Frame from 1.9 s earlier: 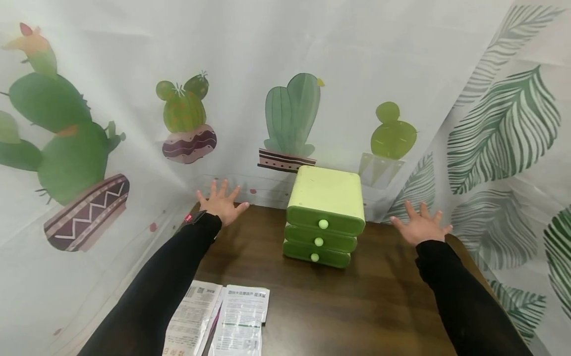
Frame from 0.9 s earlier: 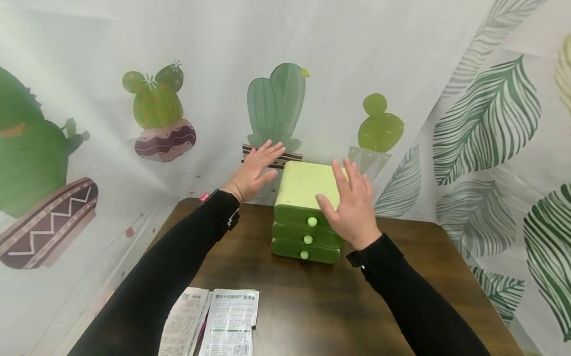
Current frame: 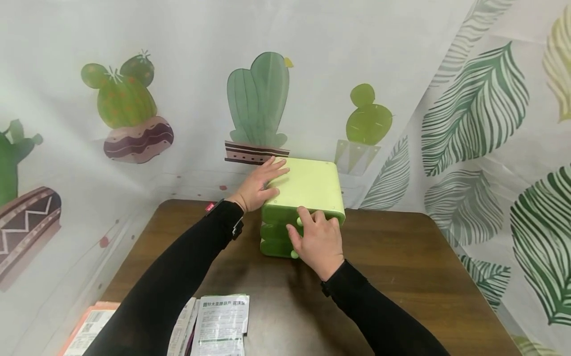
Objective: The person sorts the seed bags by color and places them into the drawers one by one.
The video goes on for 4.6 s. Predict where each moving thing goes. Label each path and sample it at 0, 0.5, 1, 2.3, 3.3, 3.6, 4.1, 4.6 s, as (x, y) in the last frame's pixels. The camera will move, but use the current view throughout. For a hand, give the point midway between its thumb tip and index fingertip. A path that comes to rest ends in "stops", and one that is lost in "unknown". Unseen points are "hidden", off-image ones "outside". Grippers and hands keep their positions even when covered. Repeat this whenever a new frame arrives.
green top drawer with round knob: (296, 216) (299, 216) (300, 217) (302, 224) (302, 228) (302, 229) (302, 231) (302, 234)
right hand: (292, 219) (292, 224) (296, 223) (296, 233) (296, 244) (297, 249) (297, 254) (294, 260)

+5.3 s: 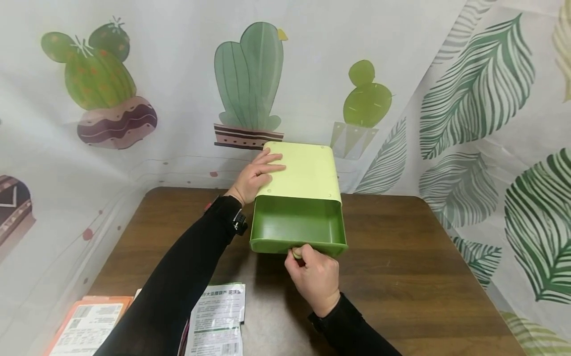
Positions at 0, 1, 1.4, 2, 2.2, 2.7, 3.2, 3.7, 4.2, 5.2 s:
dark green seed packet with white back: (217, 321) (217, 321) (217, 321) (217, 321) (217, 321) (217, 321) (215, 321) (216, 321) (231, 307) (271, 312)
left hand: (274, 171) (274, 170) (274, 167) (237, 192) (228, 231) (229, 337) (231, 335) (232, 335) (251, 328) (279, 336)
right hand: (291, 256) (290, 254) (291, 255) (270, 280) (254, 295) (235, 301) (229, 309) (220, 308) (252, 301) (292, 336)

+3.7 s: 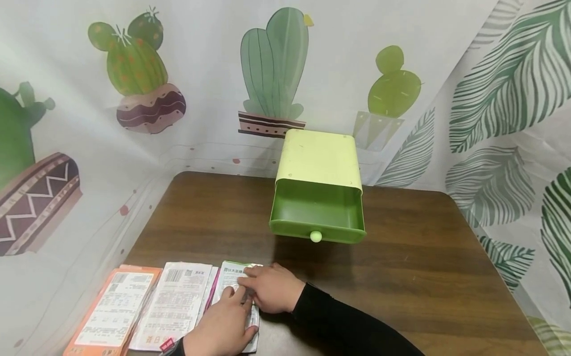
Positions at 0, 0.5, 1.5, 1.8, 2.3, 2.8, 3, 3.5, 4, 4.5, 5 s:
dark green seed packet with white back: (236, 298) (250, 286) (289, 296) (289, 297) (288, 297) (287, 299) (287, 302) (288, 305) (291, 305) (294, 302) (299, 304)
left hand: (250, 312) (268, 307) (294, 317) (291, 317) (276, 308) (276, 305) (276, 306) (274, 312) (268, 304) (264, 298) (270, 282)
right hand: (240, 287) (270, 283) (307, 318) (307, 317) (296, 307) (296, 303) (297, 305) (297, 311) (304, 303) (315, 299) (318, 291)

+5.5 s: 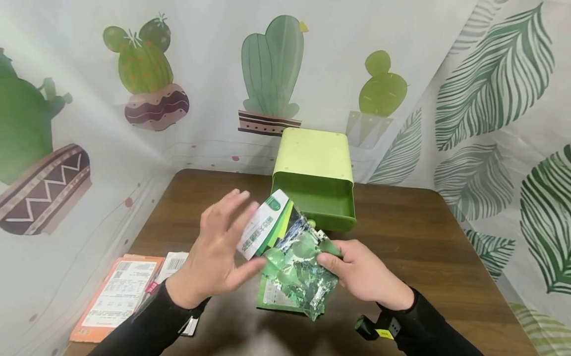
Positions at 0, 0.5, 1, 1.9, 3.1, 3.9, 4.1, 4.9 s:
dark green seed packet with white back: (291, 254) (300, 254) (309, 231) (308, 191) (298, 190) (302, 202) (302, 202) (309, 195)
left hand: (259, 232) (269, 222) (283, 207) (258, 154) (240, 167) unknown
right hand: (316, 265) (317, 265) (324, 252) (341, 197) (309, 198) (303, 203) (300, 201) (303, 217)

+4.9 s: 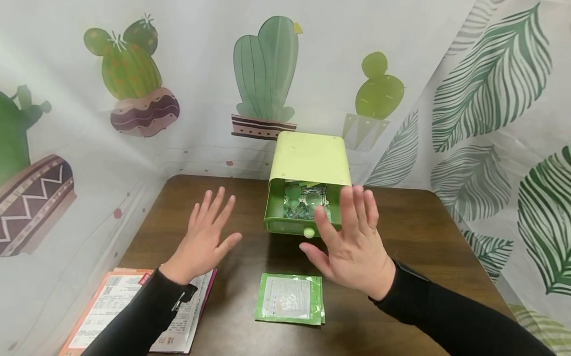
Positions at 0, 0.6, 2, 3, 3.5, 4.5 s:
green and white seed packet with magenta picture: (289, 299) (290, 298) (292, 302) (285, 290) (284, 273) (288, 269)
left hand: (235, 216) (273, 300) (275, 311) (266, 288) (261, 272) (271, 249)
right hand: (303, 230) (294, 300) (301, 306) (303, 294) (299, 282) (302, 284)

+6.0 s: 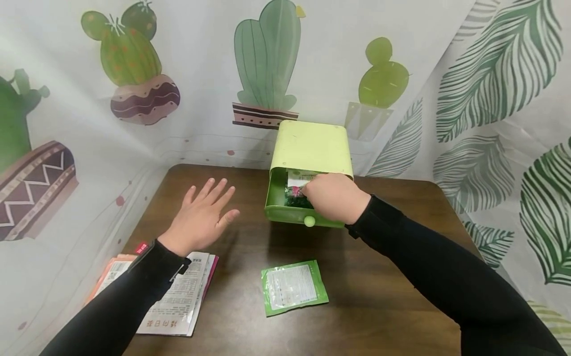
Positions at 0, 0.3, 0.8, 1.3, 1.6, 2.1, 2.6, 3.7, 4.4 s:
right hand: (309, 200) (309, 200) (312, 199) (306, 193) (304, 203) (293, 277) (300, 284) (299, 280) (296, 273)

